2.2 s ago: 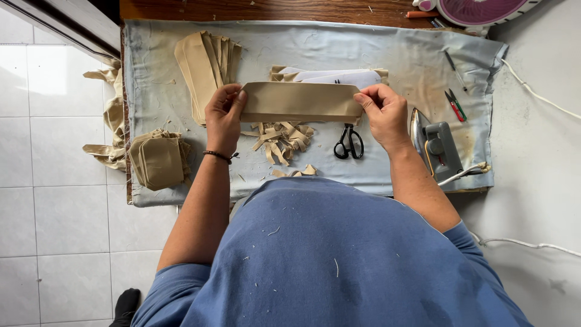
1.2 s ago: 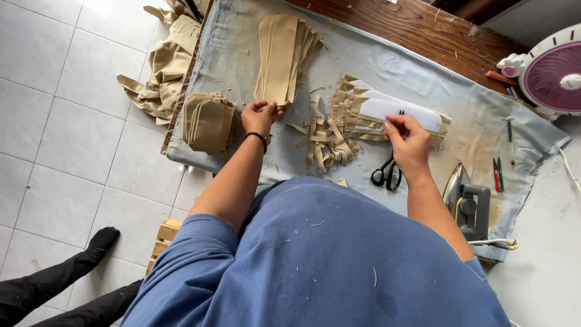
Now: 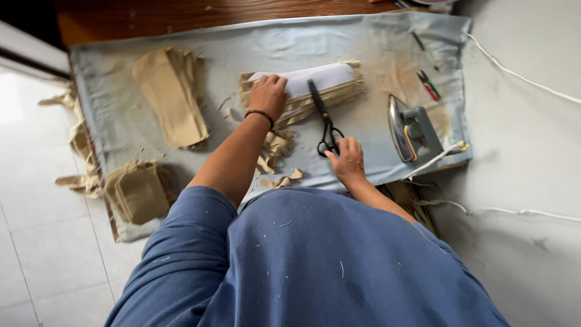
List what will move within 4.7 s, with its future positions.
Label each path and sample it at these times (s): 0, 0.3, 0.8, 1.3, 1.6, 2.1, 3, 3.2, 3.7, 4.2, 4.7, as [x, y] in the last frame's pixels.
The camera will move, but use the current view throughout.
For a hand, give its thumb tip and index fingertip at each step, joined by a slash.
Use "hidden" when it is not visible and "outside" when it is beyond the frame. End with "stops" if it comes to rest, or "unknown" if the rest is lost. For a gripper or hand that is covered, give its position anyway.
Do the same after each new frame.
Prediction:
beige fabric cuff piece with white interfacing: [307, 87] [326, 82] [339, 80] [371, 92] [361, 155] [312, 213] [321, 238] [318, 238] [318, 236] [312, 255] [314, 237]
large black tailor scissors: [326, 120] [330, 126] [345, 150] [378, 143] [358, 150] [340, 153] [336, 152] [334, 152] [332, 152] [335, 152] [341, 149]
left hand: [293, 98]/[290, 82] [286, 102]/[286, 89] [331, 79]/[325, 63] [330, 94]/[332, 80] [321, 115]/[318, 101] [305, 130]/[299, 120] [307, 131]/[298, 129] [305, 131]/[297, 129] [307, 133]/[298, 132] [306, 151]/[302, 143] [304, 154]/[299, 144]
right hand: [326, 157]/[337, 145] [330, 162]/[337, 151] [341, 188]/[348, 176] [366, 170]/[366, 174] [357, 186]/[358, 180] [343, 188]/[354, 184] [336, 186]/[351, 184] [336, 186]/[350, 186] [334, 183]/[348, 186] [343, 189]/[359, 183] [350, 184]/[372, 179]

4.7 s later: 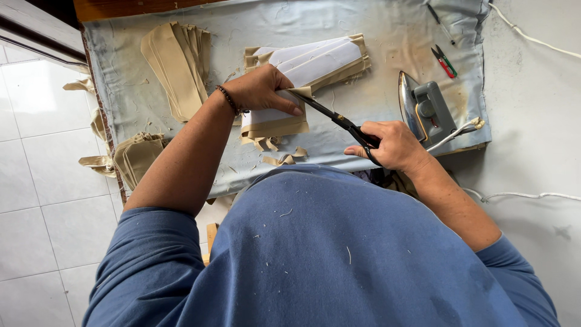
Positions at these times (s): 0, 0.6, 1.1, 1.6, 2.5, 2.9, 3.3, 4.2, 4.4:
beige fabric cuff piece with white interfacing: [274, 117] [278, 116] [313, 94] [302, 84] [281, 101] [280, 102] [279, 104] [274, 114] [277, 116]
large black tailor scissors: [339, 119] [348, 89] [423, 44] [396, 80] [329, 112] stops
left hand: [300, 120]/[296, 112] [310, 114]/[308, 109] [282, 127]/[282, 106] [262, 66]/[257, 59] [290, 82]/[285, 77] [291, 85]/[287, 78] [290, 87]/[284, 84] [298, 105]/[291, 102] [301, 111]/[294, 107]
right hand: [349, 154]/[371, 149] [329, 136]/[343, 135] [370, 82]/[388, 83] [357, 124]/[369, 124] [333, 148]/[352, 149] [330, 153]/[352, 154] [328, 153]/[349, 156] [340, 149]/[359, 147] [336, 150]/[356, 146]

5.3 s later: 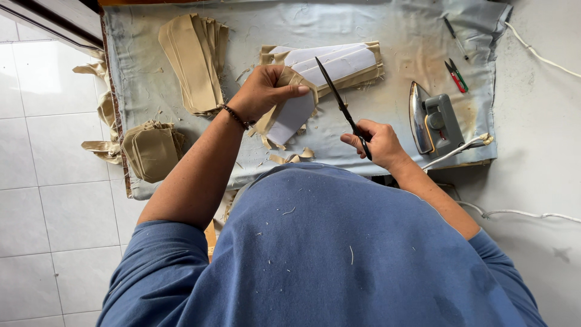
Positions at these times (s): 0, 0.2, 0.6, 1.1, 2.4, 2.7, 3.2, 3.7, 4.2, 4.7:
large black tailor scissors: [343, 107] [340, 114] [343, 104] [352, 115] [333, 106] [337, 106] [334, 109] [344, 101] [337, 108] [326, 147]
left hand: [309, 97]/[303, 95] [304, 93]/[300, 91] [299, 79]/[299, 83] [273, 74]/[279, 73] [299, 103]/[277, 85] [301, 101]/[277, 82] [302, 106]/[278, 87] [293, 92]/[284, 78] [276, 84]/[277, 82] [287, 97]/[291, 100]
right hand: [343, 143]/[357, 149] [341, 150]/[354, 147] [341, 138]/[361, 140] [343, 148]/[358, 145] [345, 146]/[368, 131] [348, 142]/[371, 133] [347, 142]/[370, 134] [343, 135]/[365, 137] [333, 136]/[343, 122] [294, 118]/[310, 99]

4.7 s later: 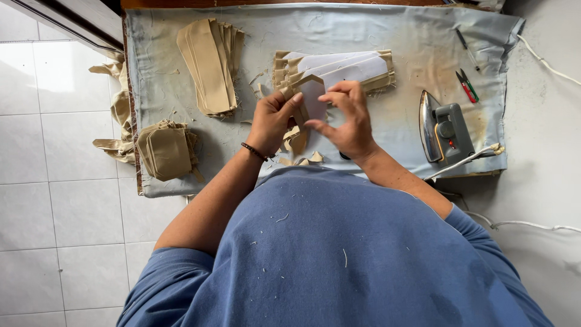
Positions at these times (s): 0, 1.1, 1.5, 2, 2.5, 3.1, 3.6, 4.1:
beige fabric cuff piece with white interfacing: [307, 104] [312, 111] [315, 126] [312, 136] [312, 134] [327, 101] [327, 95] [330, 114]
left hand: [301, 100]/[304, 104] [304, 105]/[317, 79] [306, 104]/[315, 91] [315, 111]/[319, 110] [317, 96]/[319, 112] [320, 109]/[314, 98] [321, 131]/[310, 126] [334, 105]/[324, 97]
right hand: [308, 121]/[324, 103] [304, 127]/[320, 92] [335, 101]/[328, 92] [332, 109]/[328, 99] [331, 108]/[345, 99] [340, 105]/[341, 89] [371, 76]/[382, 61] [352, 90]/[359, 77]

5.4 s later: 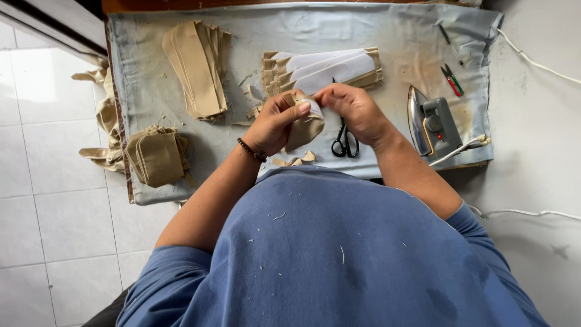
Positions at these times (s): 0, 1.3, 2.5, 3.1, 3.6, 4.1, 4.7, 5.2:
beige fabric cuff piece with white interfacing: [304, 124] [323, 78] [324, 95] [339, 103] [350, 90] [355, 89] [336, 79] [309, 89]
left hand: [311, 110]/[309, 113] [304, 98]/[301, 86] [313, 117]/[314, 115] [313, 114]/[316, 117] [314, 129]/[311, 121] [295, 99]/[308, 107] [274, 93]/[278, 97] [251, 84]/[255, 85]
right hand: [327, 99]/[317, 101] [312, 116]/[327, 111] [352, 83]/[358, 88] [373, 84]/[355, 65] [398, 67]/[395, 50] [407, 73]/[405, 59] [393, 80]/[390, 52] [368, 79]/[368, 71]

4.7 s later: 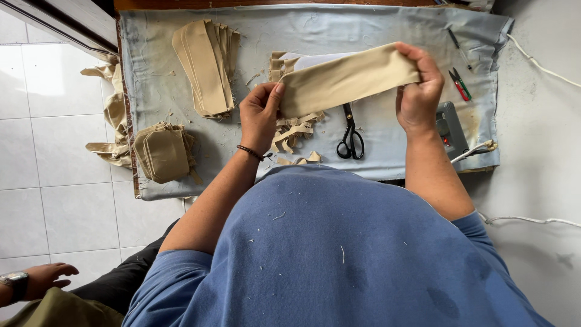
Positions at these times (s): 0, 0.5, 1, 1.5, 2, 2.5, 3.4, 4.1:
beige fabric cuff piece with white interfacing: [345, 80] [317, 89] [326, 72] [313, 107] [286, 91] [306, 102] [267, 108] [182, 57]
left hand: [282, 92]/[286, 96] [259, 83]/[263, 84] [282, 88]/[277, 74] [304, 100]/[311, 99] [227, 76]/[233, 78] [246, 97]/[244, 96] [206, 116]/[208, 120] [190, 111]/[181, 110]
right hand: [402, 82]/[400, 54] [376, 80]/[376, 72] [374, 75]/[372, 70] [321, 94]/[322, 81] [335, 104]/[338, 98] [364, 91]/[366, 87] [324, 97]/[328, 91] [282, 78]/[278, 70]

